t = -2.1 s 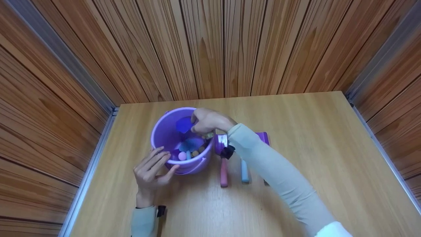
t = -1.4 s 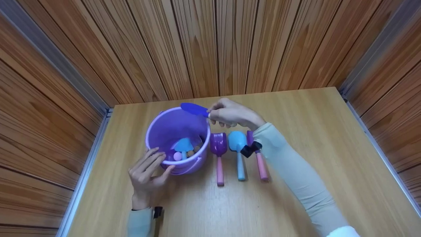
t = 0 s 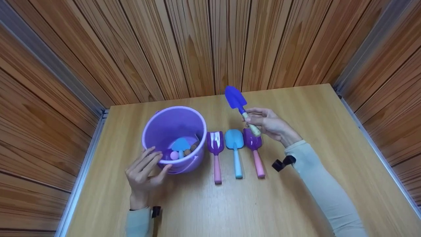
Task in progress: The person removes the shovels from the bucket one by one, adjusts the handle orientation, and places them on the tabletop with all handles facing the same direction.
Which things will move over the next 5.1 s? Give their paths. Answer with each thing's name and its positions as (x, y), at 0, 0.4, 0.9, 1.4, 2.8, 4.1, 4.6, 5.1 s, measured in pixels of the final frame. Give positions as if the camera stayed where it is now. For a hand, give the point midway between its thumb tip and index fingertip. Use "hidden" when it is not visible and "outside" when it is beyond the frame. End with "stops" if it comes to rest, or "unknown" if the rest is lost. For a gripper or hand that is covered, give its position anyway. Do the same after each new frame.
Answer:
dark blue shovel with pale wooden handle: (242, 111) (256, 116) (267, 127) (274, 145) (272, 153) (265, 152) stops
right hand: (249, 115) (261, 122) (272, 135) (278, 148) (278, 155) (263, 139) (224, 126) (186, 126)

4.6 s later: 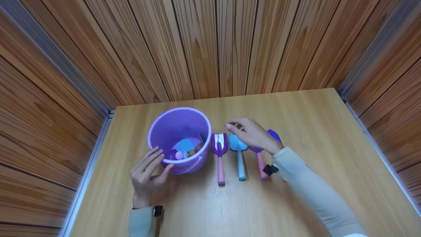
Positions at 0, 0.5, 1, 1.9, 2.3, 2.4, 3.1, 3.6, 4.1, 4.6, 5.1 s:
green shovel with wooden handle: hidden hidden hidden hidden hidden hidden (193, 130) (202, 122) (221, 121) (243, 127) (266, 130)
right hand: (228, 127) (191, 127) (182, 137) (195, 140) (195, 142) (195, 140) (195, 131) (208, 122) (229, 122) (250, 130) (271, 133)

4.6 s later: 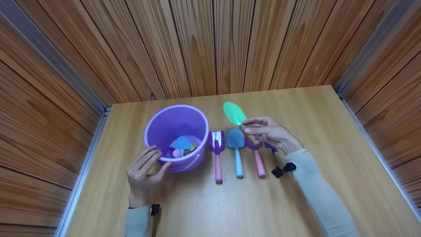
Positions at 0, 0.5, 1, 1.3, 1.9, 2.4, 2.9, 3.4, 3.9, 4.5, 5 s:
green shovel with wooden handle: (241, 124) (264, 130) (279, 131) (287, 135) (293, 142) (294, 144) (293, 145) stops
right hand: (247, 127) (269, 131) (283, 133) (291, 137) (296, 145) (296, 147) (296, 149) (297, 149) (296, 150) (273, 126) (230, 114)

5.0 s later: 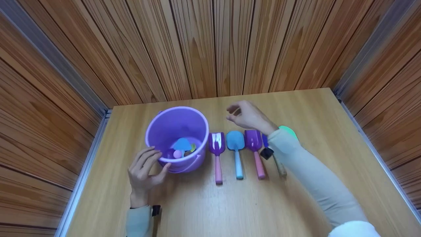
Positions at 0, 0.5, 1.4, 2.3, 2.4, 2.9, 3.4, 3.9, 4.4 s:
yellow shovel with wooden handle: (191, 150) (191, 150) hidden (192, 147) (193, 146) (193, 143) (190, 132) (223, 119) (274, 119)
right hand: (230, 115) (196, 117) (188, 150) (192, 148) (193, 147) (195, 138) (196, 133) (228, 126) (277, 123)

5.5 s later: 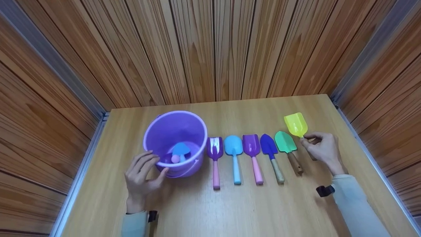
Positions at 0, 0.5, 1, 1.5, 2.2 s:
yellow shovel with wooden handle: (302, 137) (305, 142) (305, 148) stops
right hand: (306, 139) (309, 144) (309, 149) (308, 151) (310, 153)

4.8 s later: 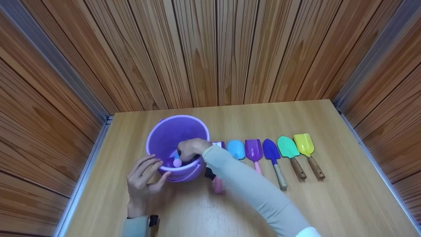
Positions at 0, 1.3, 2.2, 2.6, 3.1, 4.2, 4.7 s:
light blue pointed shovel: (177, 156) (187, 148) (198, 130) (223, 125) (262, 121) (316, 135) (325, 143)
right hand: (184, 160) (194, 148) (208, 137) (228, 132) (266, 128) (321, 140) (330, 149)

